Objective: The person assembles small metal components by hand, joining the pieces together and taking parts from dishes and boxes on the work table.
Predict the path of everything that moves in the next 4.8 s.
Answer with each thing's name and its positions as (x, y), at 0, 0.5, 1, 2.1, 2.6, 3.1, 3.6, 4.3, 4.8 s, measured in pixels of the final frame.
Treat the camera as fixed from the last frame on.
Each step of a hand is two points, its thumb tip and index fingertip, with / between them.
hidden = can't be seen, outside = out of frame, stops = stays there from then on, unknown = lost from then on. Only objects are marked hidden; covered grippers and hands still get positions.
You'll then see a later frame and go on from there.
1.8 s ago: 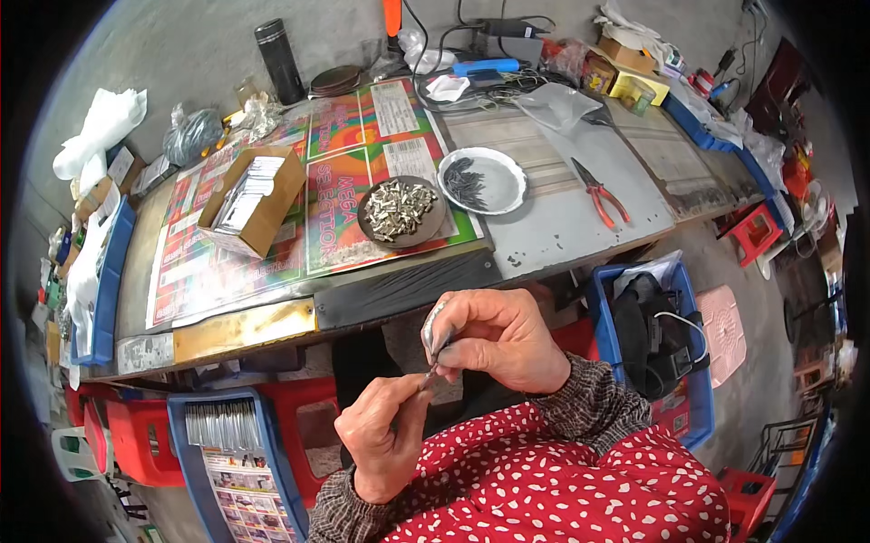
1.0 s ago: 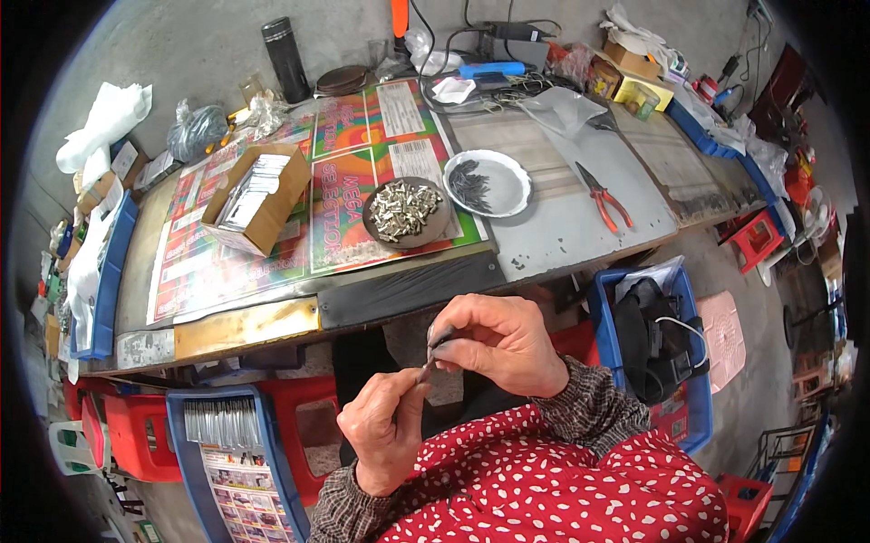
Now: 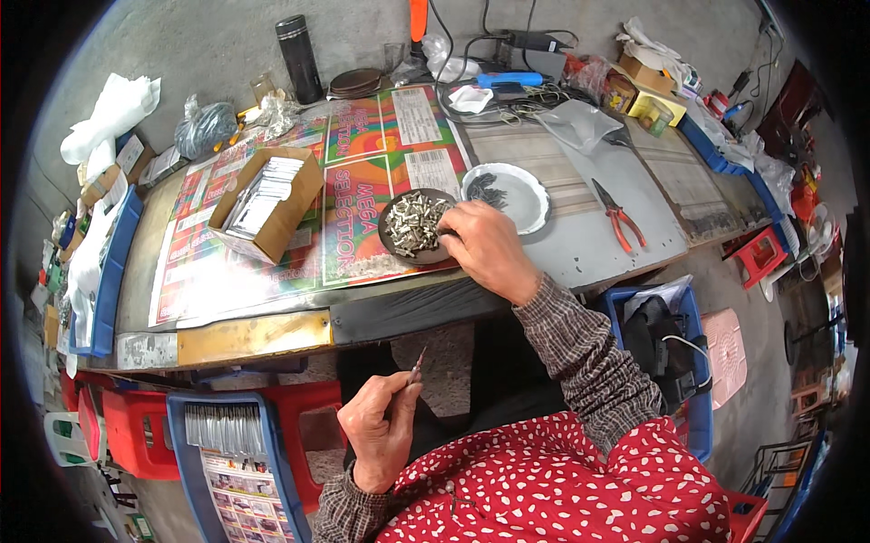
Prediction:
slim silver metal handle: (412, 379) (405, 378) (411, 380) (432, 399) stops
thin black needle tip: (421, 354) (414, 355) (420, 355) (448, 375) (441, 374) hidden hidden hidden hidden
small silver metal sleeve: hidden hidden (443, 295) (456, 371) (438, 387) hidden hidden hidden hidden
left hand: (410, 384)/(409, 377) (404, 384)/(403, 376) (411, 388)/(411, 380) (430, 407)/(426, 399) (428, 404)/(427, 395) (434, 405)/(426, 399) (432, 400)/(423, 397) stops
right hand: (444, 237)/(448, 228) (442, 232)/(446, 226) (453, 300)/(448, 287) (466, 378)/(451, 363) (451, 385)/(433, 364) (434, 389)/(441, 380) (430, 380)/(437, 376) (428, 379)/(442, 374) (426, 376)/(444, 372)

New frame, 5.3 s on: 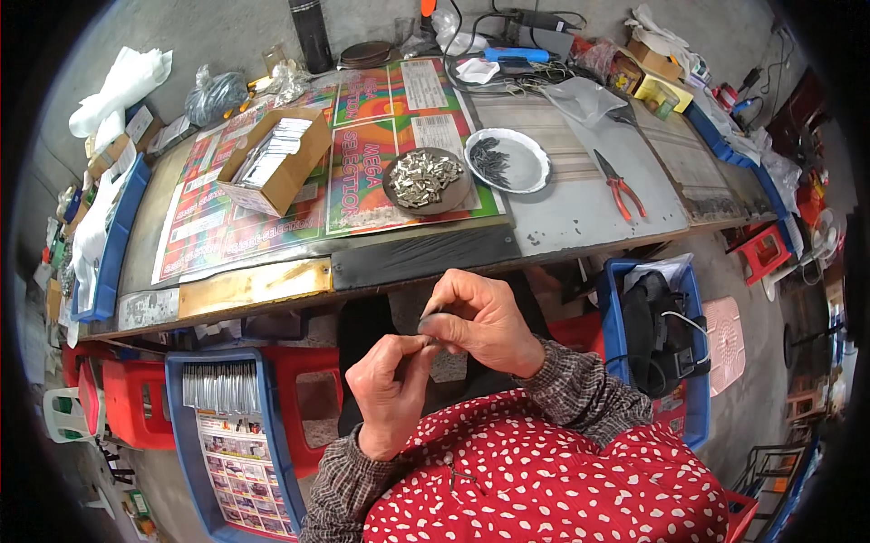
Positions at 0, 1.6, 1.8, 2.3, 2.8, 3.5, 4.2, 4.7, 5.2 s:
slim silver metal handle: (431, 343) (433, 350) (434, 354) (430, 350) (423, 338) (413, 321) (405, 325) (423, 335) (407, 349)
left hand: (430, 348)/(419, 347) (436, 358)/(425, 359) (440, 363)/(428, 361) (430, 355)/(421, 355) (441, 340)/(438, 334) (415, 338)/(404, 341) (404, 346)/(392, 349) (426, 351)/(411, 355) (405, 351)/(401, 349)
right hand: (422, 323)/(436, 321) (423, 332)/(440, 330) (426, 334)/(444, 333) (421, 334)/(426, 327) (440, 311)/(440, 309) (405, 291)/(423, 292) (398, 290)/(415, 288) (418, 306)/(438, 308) (400, 327)/(411, 328)

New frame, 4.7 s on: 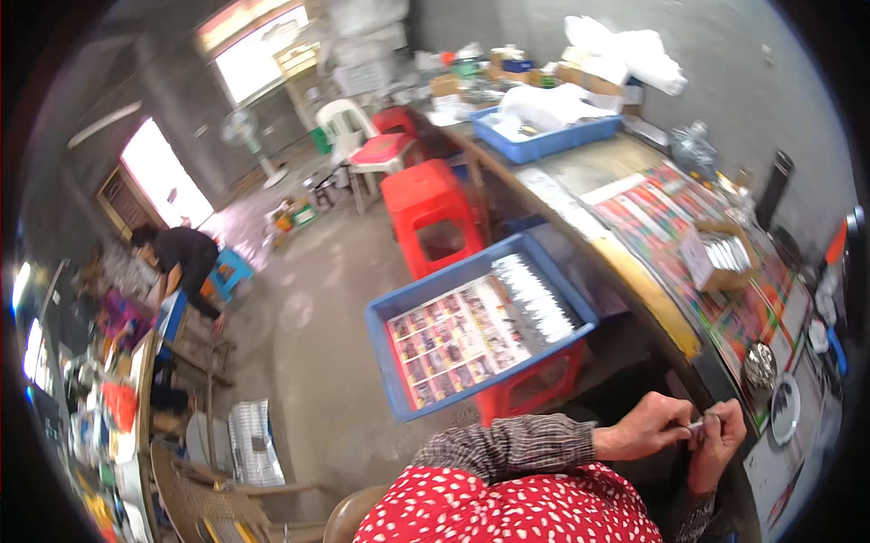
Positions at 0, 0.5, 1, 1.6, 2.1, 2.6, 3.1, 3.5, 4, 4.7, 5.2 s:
slim silver metal handle: (693, 426) (683, 422) (685, 437) (685, 432) (674, 432) (673, 438) (680, 445) (682, 439) (559, 331) (513, 271) hidden
left hand: (684, 434)/(677, 427) (677, 422)/(681, 419) (673, 442)/(673, 438) (674, 437)/(674, 429) (669, 439)/(667, 433) (665, 442)/(664, 437) (667, 447)/(667, 444) (673, 444)/(675, 437) (576, 333)/(573, 330) (515, 284)/(513, 286) (511, 302)/(494, 280)
right hand: (710, 411)/(712, 424) (698, 409)/(697, 416) (705, 423)/(701, 425) (707, 424)/(706, 423) (707, 426)/(706, 422) (708, 429)/(707, 427) (696, 434)/(697, 428) (695, 429)/(696, 437) (710, 428)/(708, 430) stops

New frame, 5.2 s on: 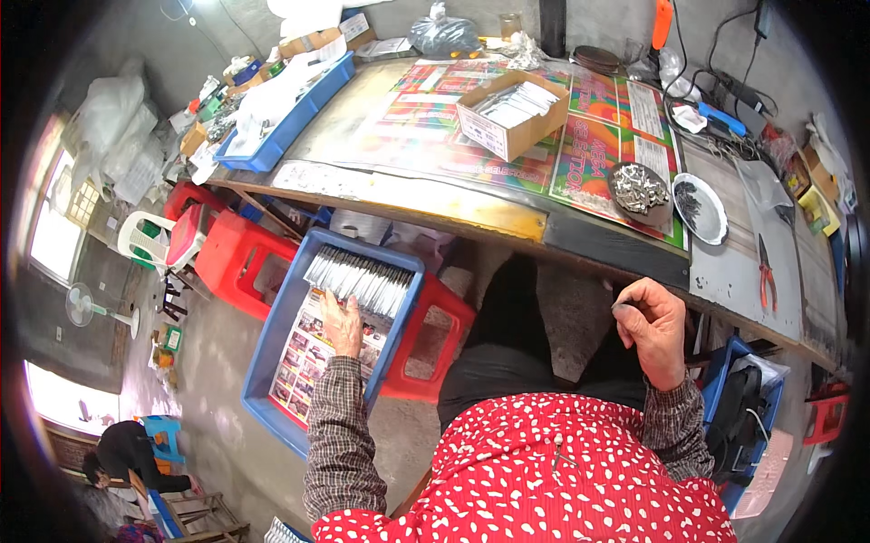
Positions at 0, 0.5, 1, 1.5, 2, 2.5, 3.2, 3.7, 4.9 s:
left hand: (353, 296)/(327, 287) (367, 289)/(341, 287) (371, 264)/(331, 241) (489, 133)/(494, 119) (491, 124)/(504, 121) (489, 127)/(497, 119) (486, 122)/(497, 115) (488, 120)/(501, 111) (494, 126)/(499, 114)
right hand: (617, 305)/(619, 307) (617, 308)/(618, 310) (620, 298)/(622, 300) (641, 278)/(642, 280) (646, 267)/(647, 268) (638, 271)/(638, 271) (696, 238)/(698, 233) (699, 220)/(699, 221) (705, 240)/(708, 229)

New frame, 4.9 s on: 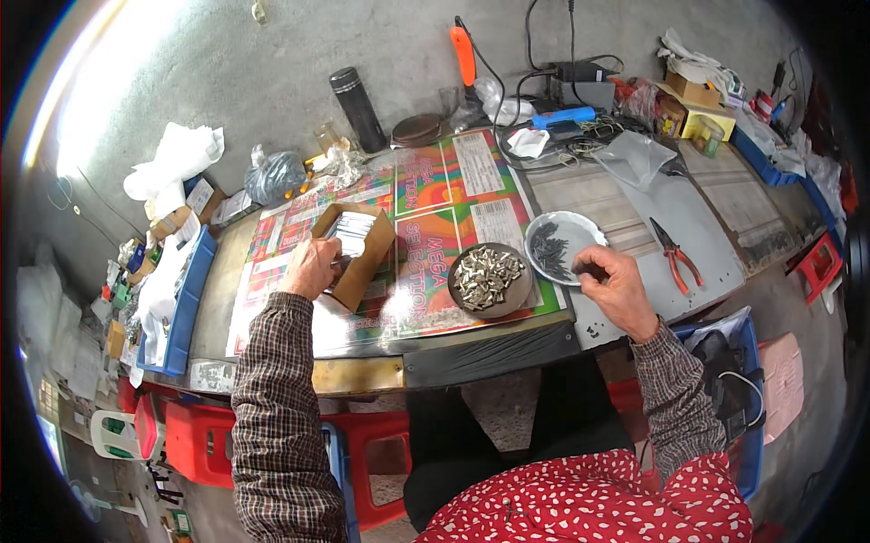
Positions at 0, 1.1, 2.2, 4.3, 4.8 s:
slim silver metal handle: (334, 261) (496, 533) hidden hidden hidden
thin black needle tip: (575, 269) (551, 337) (540, 378) (535, 391) (533, 393)
left hand: (335, 268)/(335, 254) (480, 504)/(490, 495) outside outside outside
right hand: (583, 278)/(581, 266) (556, 344)/(553, 335) (546, 385)/(543, 376) (541, 398)/(537, 390) (539, 400)/(535, 393)

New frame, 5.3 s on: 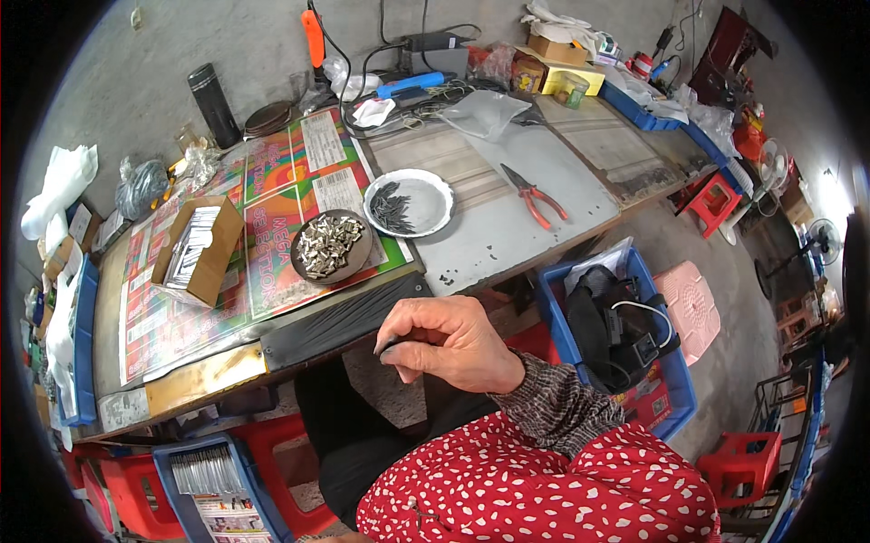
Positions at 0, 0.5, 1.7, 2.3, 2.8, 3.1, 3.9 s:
slim silver metal handle: hidden (388, 424) (378, 413) (358, 389) (348, 391) (349, 391) (363, 396)
thin black needle tip: (381, 350) (391, 402) (379, 395) (364, 364) (355, 366) (355, 367) (366, 364)
left hand: outside (381, 433)/(379, 424) (377, 419)/(371, 414) (357, 400)/(354, 394) (349, 399)/(344, 393) (349, 399)/(344, 393) (367, 409)/(360, 403)
right hand: (386, 356)/(382, 349) (398, 384)/(389, 376) (386, 383)/(384, 379) (364, 299)/(357, 278) (343, 290)/(339, 270) (344, 288)/(342, 270) (364, 354)/(360, 340)

